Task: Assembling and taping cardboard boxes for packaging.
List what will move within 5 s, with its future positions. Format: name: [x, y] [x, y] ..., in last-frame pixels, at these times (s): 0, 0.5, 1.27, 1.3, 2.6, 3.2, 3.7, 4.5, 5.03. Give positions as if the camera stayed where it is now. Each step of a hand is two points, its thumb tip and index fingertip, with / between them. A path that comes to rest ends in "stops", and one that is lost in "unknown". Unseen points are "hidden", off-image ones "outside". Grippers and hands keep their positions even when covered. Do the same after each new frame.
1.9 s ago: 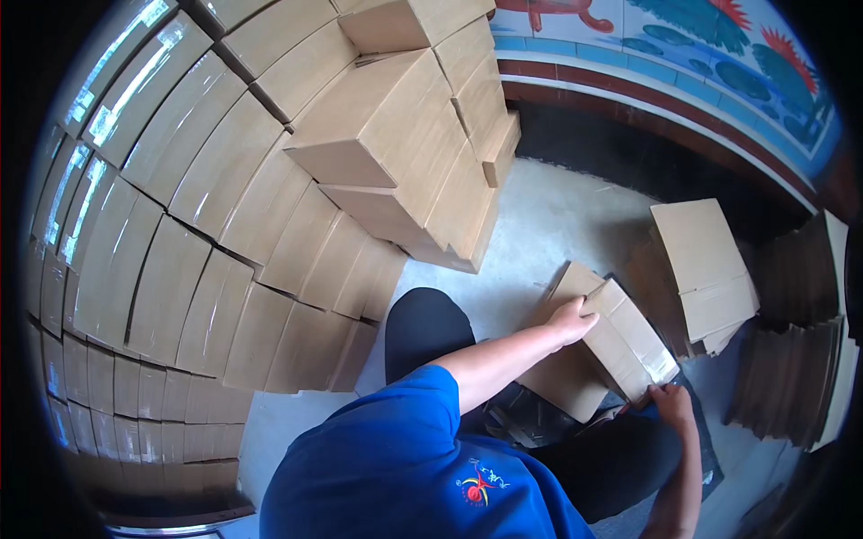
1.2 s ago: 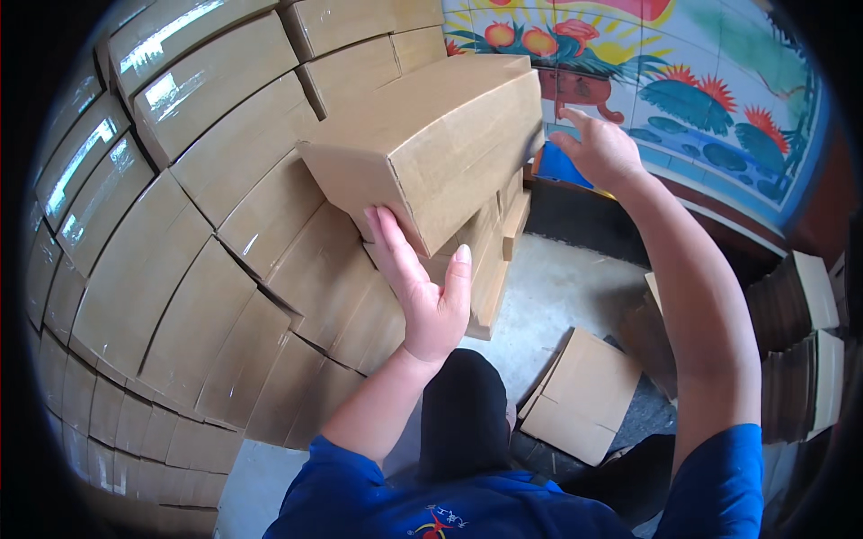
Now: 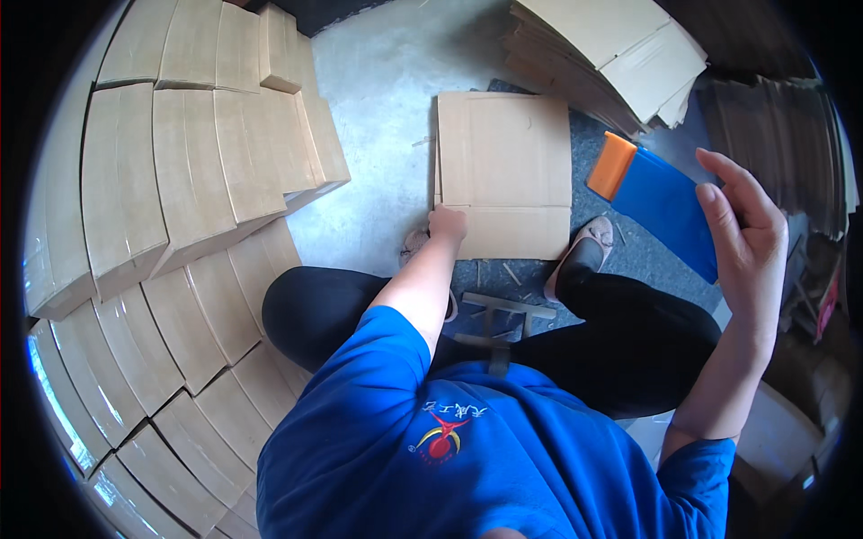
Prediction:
cardboard box: [503, 175] [525, 174] [531, 204] [532, 204] [493, 175] [493, 186] [498, 198] [497, 181] [499, 186]
blue and orange tape dispenser: [654, 199] [624, 219] [577, 236] [578, 236] [568, 265] [568, 269] [570, 267] [561, 275] [558, 168]
left hand: [456, 211]/[448, 211] [506, 197]/[491, 209] [532, 225]/[525, 224] [528, 222]/[524, 225] [510, 217]/[502, 202] [511, 169]/[510, 126] [475, 214]/[448, 165] [507, 197]/[486, 159] [508, 204]/[492, 166]
right hand: [701, 183]/[699, 154] [634, 200]/[638, 201] [536, 198]/[570, 200] [536, 198]/[568, 199] [528, 233]/[546, 225] [532, 237]/[547, 231] [535, 236]/[552, 222] [526, 241]/[531, 200] [517, 144]/[531, 107]

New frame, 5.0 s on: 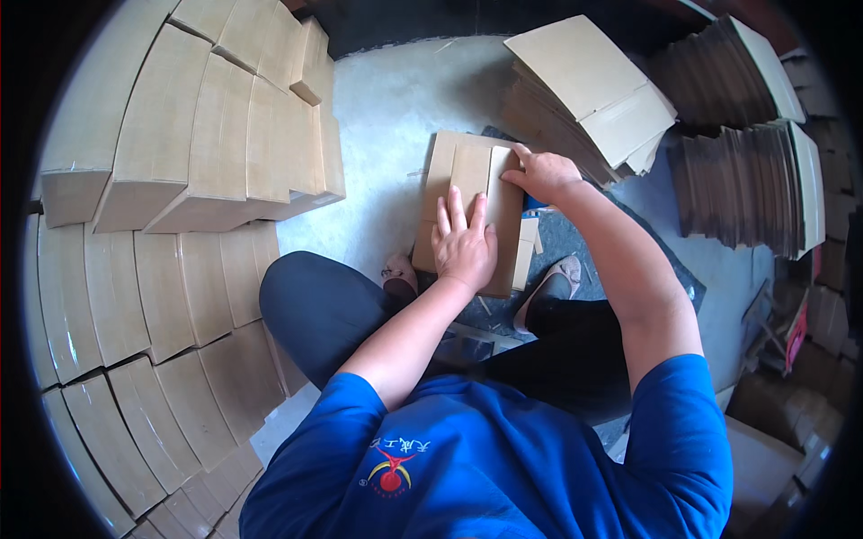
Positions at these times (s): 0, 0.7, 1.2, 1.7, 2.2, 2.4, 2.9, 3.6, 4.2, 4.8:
cardboard box: [483, 216] [490, 219] [483, 220] [495, 194] [484, 196] stops
blue and orange tape dispenser: [537, 202] [549, 203] [534, 202] [555, 185] [569, 171] [561, 170] [548, 172] [560, 175] [565, 174] [550, 176]
left hand: [490, 229]/[480, 194] [489, 237]/[484, 198] [476, 234]/[480, 192] [464, 231]/[481, 205] [481, 116]/[521, 147] [482, 126]/[510, 148] [450, 156]/[453, 157] [439, 165]/[452, 168] [437, 157]/[442, 162] [448, 167]/[450, 173]
right hand: [504, 177]/[519, 150] [511, 179]/[523, 157] [506, 176]/[516, 155] [542, 172]/[557, 163] [599, 165]/[597, 154] [592, 160]/[588, 155] [564, 153]/[574, 157] [575, 155]/[584, 160] [586, 156]/[597, 156] [563, 159]/[573, 161]

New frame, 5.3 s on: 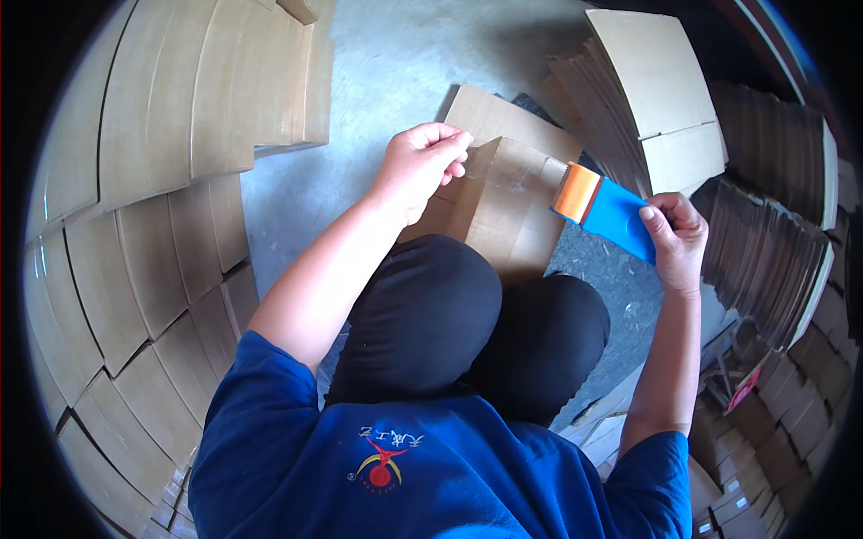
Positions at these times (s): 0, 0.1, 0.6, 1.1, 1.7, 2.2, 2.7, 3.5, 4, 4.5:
blue and orange tape dispenser: [607, 213] [613, 216] [632, 241] [690, 289] [647, 371] [638, 413] [630, 418] [650, 424] [651, 399] [652, 387]
left hand: [466, 139]/[469, 143] [470, 137]/[473, 141] [506, 139]/[509, 141] [582, 165]/[587, 172] [563, 237]/[561, 234] [562, 283]/[560, 273] [590, 368]/[616, 341] [628, 451]/[670, 390] [637, 430]/[676, 369] [635, 426]/[673, 369]
right hand: [641, 206]/[646, 208] [648, 211]/[654, 211] [653, 256]/[659, 234] [728, 302]/[708, 281] [669, 398]/[668, 377] [658, 433]/[665, 416] [656, 431]/[658, 412] [631, 469]/[658, 418] [639, 435]/[659, 398] [627, 413]/[659, 383]

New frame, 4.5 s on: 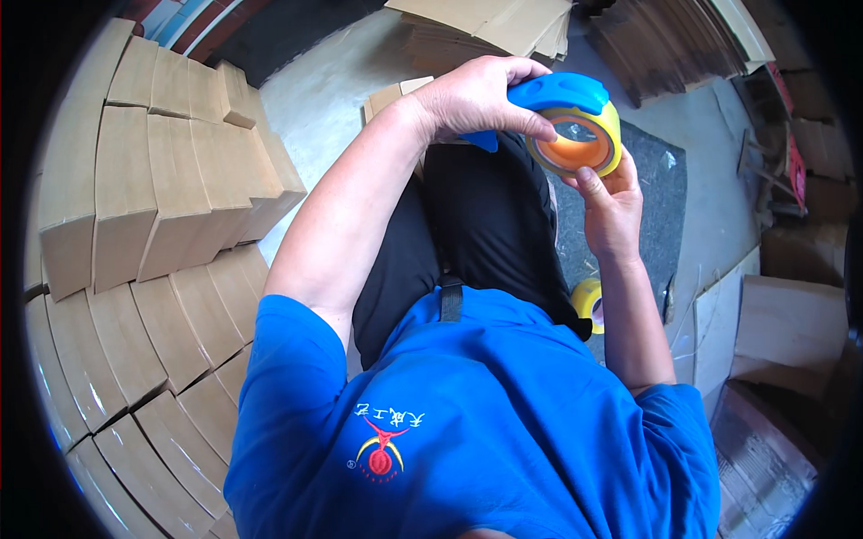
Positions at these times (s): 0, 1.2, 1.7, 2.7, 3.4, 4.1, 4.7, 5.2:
blue and orange tape dispenser: [564, 119] [549, 98] [593, 106] [617, 136] [546, 108] [474, 76] [499, 59] [597, 18]
left hand: [560, 140]/[559, 90] [537, 119]/[530, 76] [615, 123]/[590, 14] [513, 103]/[528, 110] [468, 95]/[466, 90] [408, 76]/[402, 62] [421, 53]/[407, 41] [384, 81]/[404, 71]
right hand: [581, 164]/[600, 130] [536, 165]/[546, 115] [620, 72]/[596, 85] [672, 143]/[674, 149] [552, 132]/[600, 138] [484, 113]/[531, 118] [507, 104]/[564, 106] [626, 46]/[627, 69]

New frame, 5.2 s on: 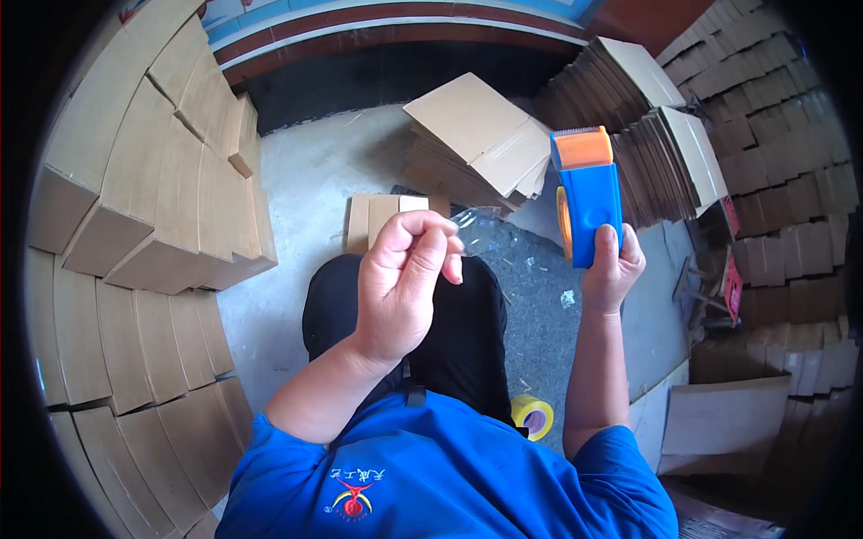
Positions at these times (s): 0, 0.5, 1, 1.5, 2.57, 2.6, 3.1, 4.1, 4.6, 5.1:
blue and orange tape dispenser: [587, 195] [612, 265] [602, 292] [562, 319] [571, 294] [572, 291] [554, 260] [494, 184] [494, 184] [483, 175]
scrap of clear tape: [471, 226] [520, 219] hidden hidden [521, 228] [521, 228] hidden hidden hidden hidden
left hand: [436, 235]/[451, 231] [498, 212]/[502, 218] [505, 260]/[503, 260] [487, 259]/[479, 256] [543, 230]/[544, 263] [547, 226]/[550, 263] [518, 217]/[525, 221] [352, 148]/[350, 152] [350, 144]/[349, 145] [350, 158]/[351, 161]
right hand: [602, 224]/[596, 238] [646, 276]/[621, 248] [624, 301]/[608, 285] [588, 323]/[565, 314] [597, 300]/[571, 296] [599, 297]/[573, 292] [580, 274]/[588, 283] [515, 179]/[537, 195] [510, 185]/[526, 195] [494, 169]/[513, 181]

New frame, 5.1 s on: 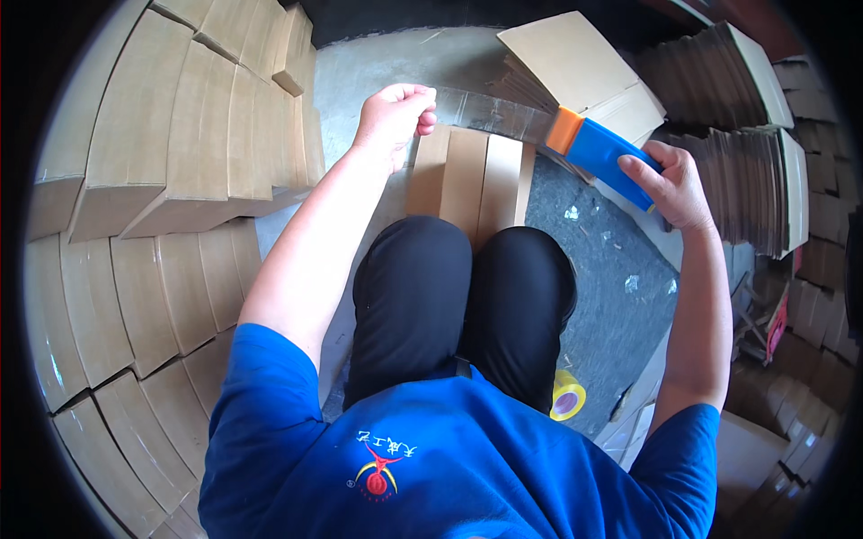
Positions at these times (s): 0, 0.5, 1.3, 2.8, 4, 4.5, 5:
cardboard box: [480, 186] [480, 186] [481, 192] [483, 189] [478, 215] stops
blue and orange tape dispenser: [601, 155] [565, 146] [563, 159] [585, 174] [545, 190] [616, 181] [605, 273]
left hand: [430, 93]/[431, 96] [423, 140]/[423, 143] [449, 160]/[450, 162] [501, 146]/[485, 146] [425, 176]/[429, 149] [503, 122]/[507, 142] [524, 205]/[549, 217]
right hand: [620, 157]/[631, 170] [578, 135]/[601, 154] [577, 149]/[604, 169] [598, 168]/[612, 183] [524, 196]/[519, 175] [652, 191]/[653, 184] [652, 299]/[655, 263]

